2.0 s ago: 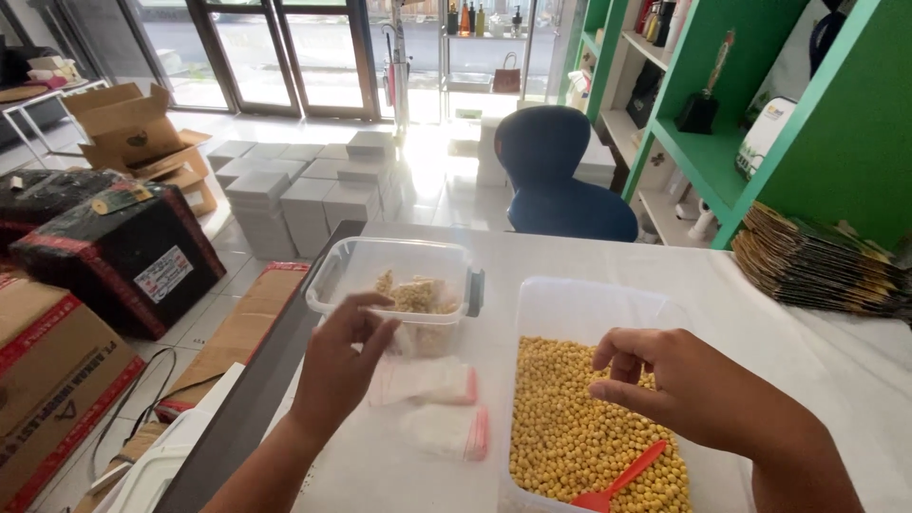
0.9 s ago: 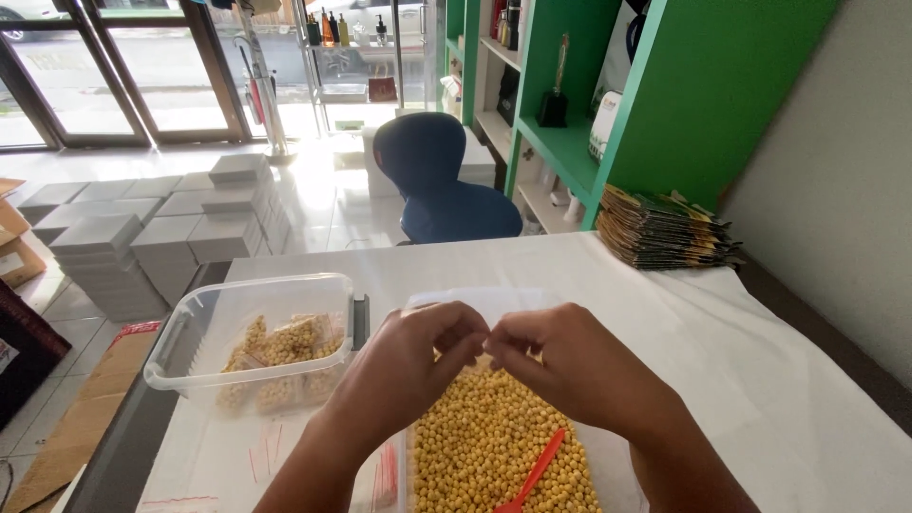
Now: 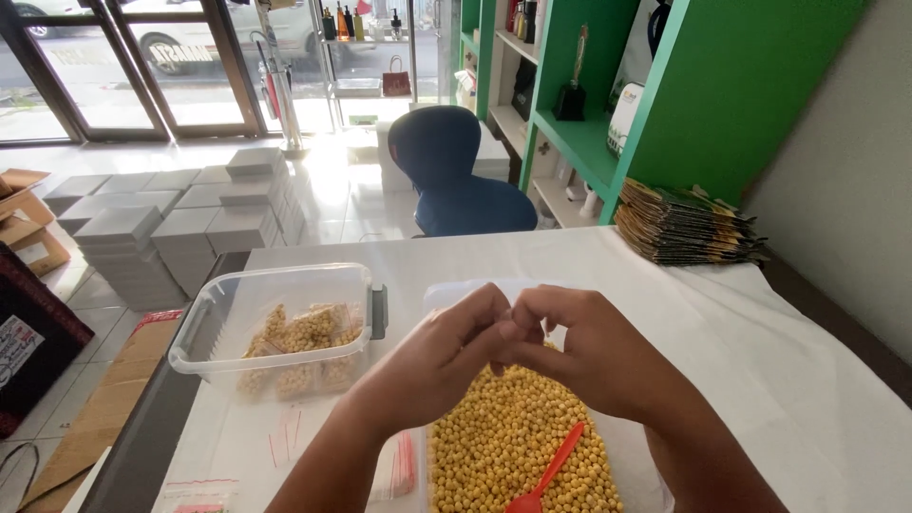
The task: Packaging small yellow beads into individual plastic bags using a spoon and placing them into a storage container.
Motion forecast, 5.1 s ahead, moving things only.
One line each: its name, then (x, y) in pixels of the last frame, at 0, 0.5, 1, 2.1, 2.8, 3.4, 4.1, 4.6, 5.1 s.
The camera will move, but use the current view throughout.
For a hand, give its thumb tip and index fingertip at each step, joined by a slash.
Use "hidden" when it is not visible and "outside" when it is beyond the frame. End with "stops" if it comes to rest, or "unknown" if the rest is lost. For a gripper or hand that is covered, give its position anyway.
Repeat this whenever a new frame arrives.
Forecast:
red plastic spoon: (546, 479) (546, 479) (546, 479) (546, 479) (546, 479) (546, 479) (547, 494) (519, 468) (559, 421)
small clear zip bag: (509, 325) (507, 321) (510, 315) (512, 305) (518, 317) (515, 316) (524, 328) (526, 330) (517, 342)
left hand: (515, 324)/(502, 350) (499, 318)/(511, 331) (514, 319)/(495, 339) (515, 341)/(501, 347) (527, 345)/(524, 304) (527, 330)/(521, 301) (538, 341)/(528, 323) (541, 344)/(528, 309) (540, 359)/(534, 319)
right hand: (491, 347)/(522, 357) (506, 335)/(522, 352) (509, 322)/(527, 344) (524, 321)/(544, 346) (514, 322)/(543, 345) (534, 392)/(531, 405) (572, 471)/(563, 482) (529, 460)/(536, 475) (574, 402)/(580, 417)

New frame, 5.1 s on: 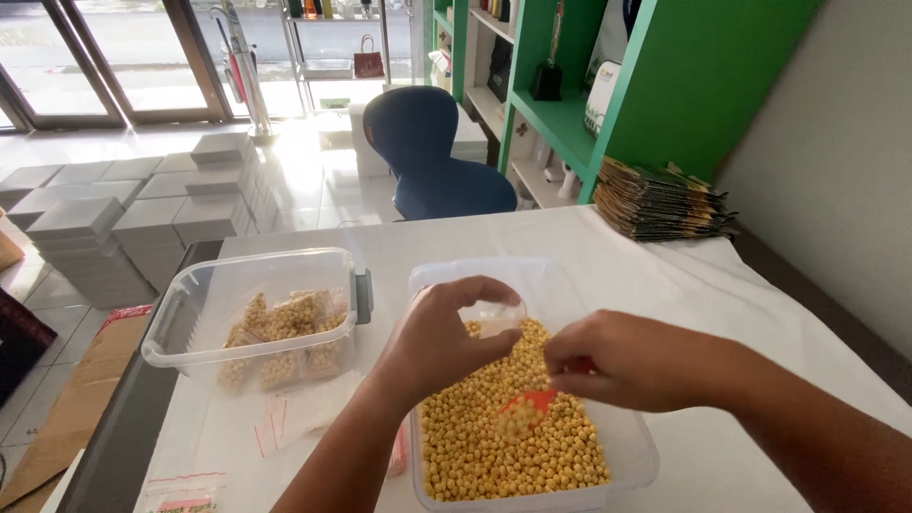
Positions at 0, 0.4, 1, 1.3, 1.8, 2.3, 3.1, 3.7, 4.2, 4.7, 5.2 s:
red plastic spoon: (543, 396) (594, 308) (567, 291) (564, 291) (526, 474) (574, 361) (537, 376) (517, 417) (530, 414) (583, 306) (568, 310)
small clear zip bag: (500, 321) (496, 328) (493, 325) (493, 326) (491, 295) (499, 324) (502, 306) (492, 297) (495, 315) (499, 330) (501, 333)
left hand: (523, 336)/(516, 297) (525, 350)/(513, 310) (520, 334)/(509, 309) (522, 338)/(506, 310) (495, 281)/(496, 266) (522, 338)/(515, 308) (518, 310)/(504, 292) (509, 298)/(499, 280) (518, 328)/(511, 297) (527, 351)/(511, 311) (532, 352)/(513, 314)
right hand: (558, 376)/(563, 391) (604, 302)/(628, 325) (582, 292)/(600, 311) (586, 288)/(605, 308) (534, 460)/(551, 463) (584, 353)/(615, 367) (555, 359)/(560, 368) (537, 401)/(545, 420) (542, 396)/(544, 406) (606, 300)/(607, 316) (587, 307)/(587, 308)

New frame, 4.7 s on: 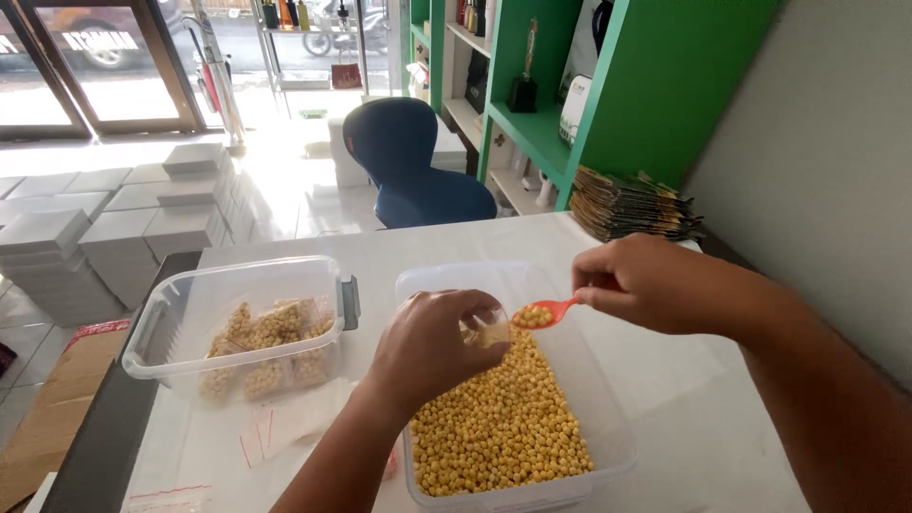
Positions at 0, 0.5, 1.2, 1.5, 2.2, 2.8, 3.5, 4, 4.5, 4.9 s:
red plastic spoon: (563, 305) (549, 309) (510, 452) stops
small clear zip bag: (484, 329) (486, 332) (469, 322) (469, 326) (486, 319) (486, 319) (476, 308) (229, 273) hidden hidden
small clear zip bag: hidden hidden hidden hidden hidden hidden hidden hidden (264, 432) (237, 414)
left hand: (512, 349)/(495, 311) (516, 349)/(496, 314) (490, 305)/(475, 285) (506, 321)/(477, 286) (481, 294)/(481, 293) (489, 301)/(487, 303) (493, 329)/(480, 296) (235, 254)/(188, 207) (229, 466)/(241, 473) (219, 413)/(235, 398)
right hand: (584, 297)/(585, 313) (566, 304)/(567, 306) (497, 389)/(509, 357) (483, 303)/(490, 315) (504, 300)/(506, 303) (487, 304)/(493, 310) (497, 291)/(525, 304) (493, 339)/(500, 324) (474, 369)/(478, 356) (477, 371)/(485, 359)

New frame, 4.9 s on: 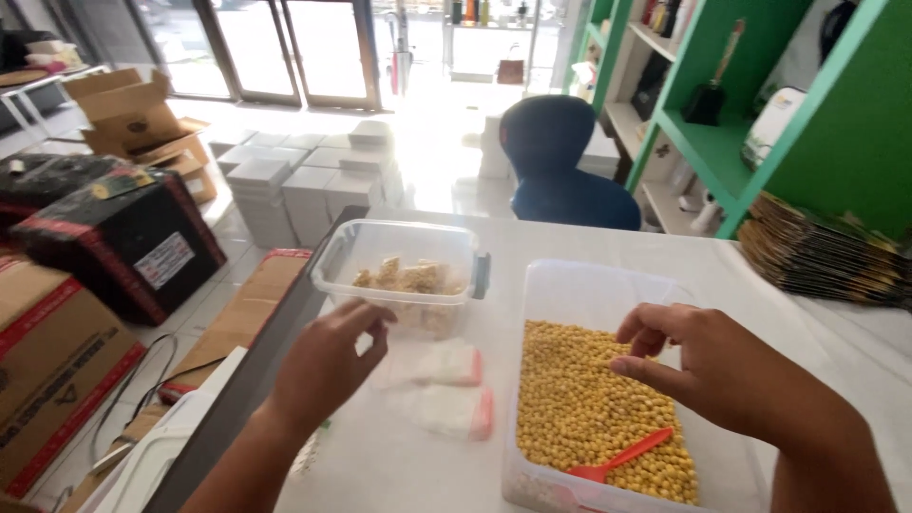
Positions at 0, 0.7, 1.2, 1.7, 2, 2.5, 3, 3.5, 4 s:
small clear zip bag: (390, 339) (624, 318) (612, 292) (626, 311) (619, 314) (617, 308) (618, 312) (619, 301) (637, 310)
left hand: (378, 334)/(392, 326) (626, 314)/(639, 281) (616, 304)/(607, 255) (640, 314)/(611, 335) (620, 299)/(601, 323) (614, 300)/(610, 317) (621, 311)/(605, 322) (618, 319)/(602, 313) (638, 345)/(649, 292)
right hand: (610, 368)/(619, 360) (629, 327)/(637, 342) (643, 314)/(632, 322) (609, 313)/(628, 330) (606, 325)/(634, 336) (613, 317)/(620, 334) (622, 315)/(617, 340) (632, 322)/(645, 339) (639, 319)/(645, 305)

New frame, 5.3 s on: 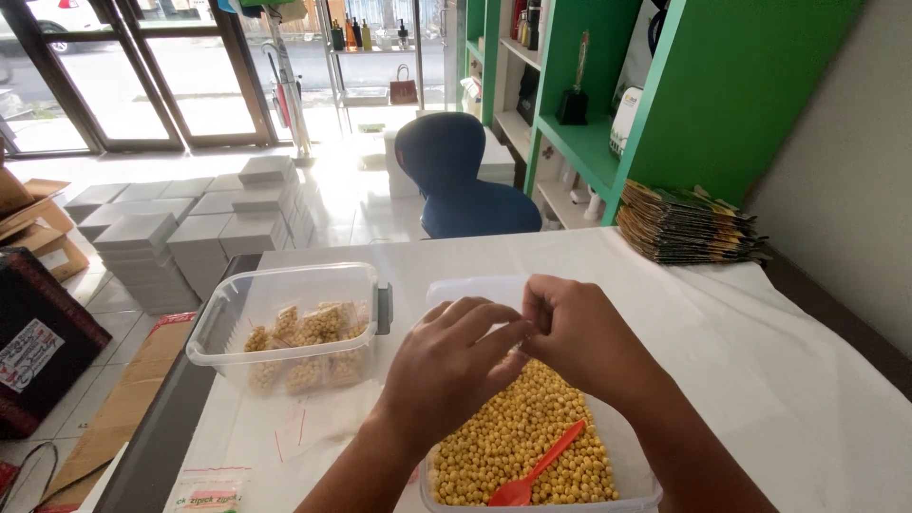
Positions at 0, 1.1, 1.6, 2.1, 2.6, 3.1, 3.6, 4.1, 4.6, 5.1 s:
red plastic spoon: (537, 469) (504, 438) (521, 444) (590, 341) (573, 327) (583, 347) (537, 443) (591, 343) (566, 325) (575, 362)
small clear zip bag: (522, 331) (516, 338) (510, 337) (502, 350) (504, 353) (501, 329) (493, 327) (498, 353) (503, 353) (493, 321)
left hand: (526, 357)/(528, 332) (527, 352)/(520, 326) (523, 351)/(517, 323) (524, 367)/(518, 330) (524, 373)/(520, 334) (516, 331)/(510, 315) (507, 326)/(506, 298) (520, 366)/(514, 333) (517, 370)/(515, 336) (509, 312)/(498, 289)
right hand: (521, 340)/(535, 339) (528, 426)/(531, 441) (540, 432)/(545, 441) (606, 333)/(617, 354) (589, 320)/(593, 332) (599, 345)/(608, 359) (550, 422)/(554, 430) (607, 333)/(609, 345) (587, 322)/(587, 324) (591, 358)/(602, 358)

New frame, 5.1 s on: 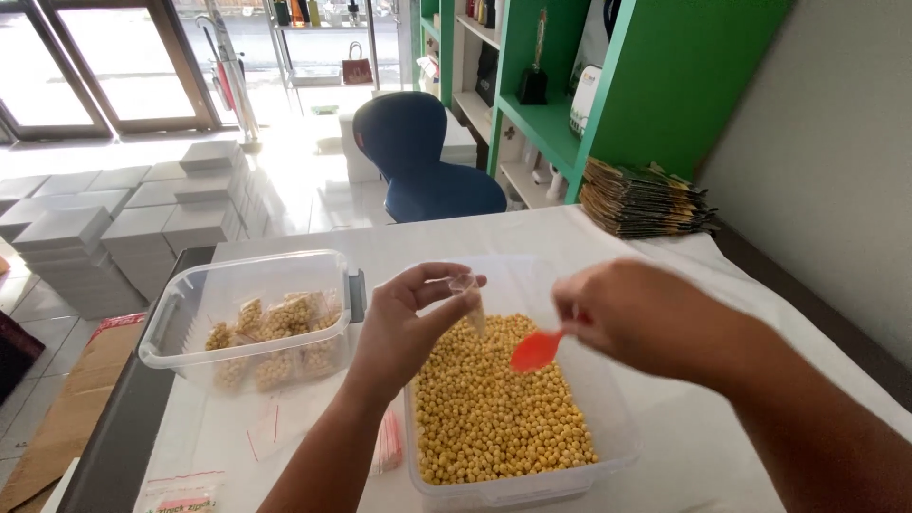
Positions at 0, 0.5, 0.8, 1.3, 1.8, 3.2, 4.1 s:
red plastic spoon: (553, 339) (511, 424) (542, 366) (542, 302) (547, 280) (517, 430) (517, 430)
small clear zip bag: (470, 304) (469, 303) (473, 319) (474, 333) (479, 328) (482, 319) (474, 315)
left hand: (487, 294)/(473, 271) (484, 302)/(478, 286) (492, 319)/(486, 296) (491, 345)/(489, 313) (491, 330)/(489, 309) (477, 292)/(473, 294) (463, 298)/(463, 300)
right hand: (567, 334)/(576, 333) (522, 409)/(531, 414) (554, 353)/(556, 355) (564, 299)/(562, 304) (574, 286)/(583, 292) (493, 293)/(497, 302) (490, 302)/(501, 304)

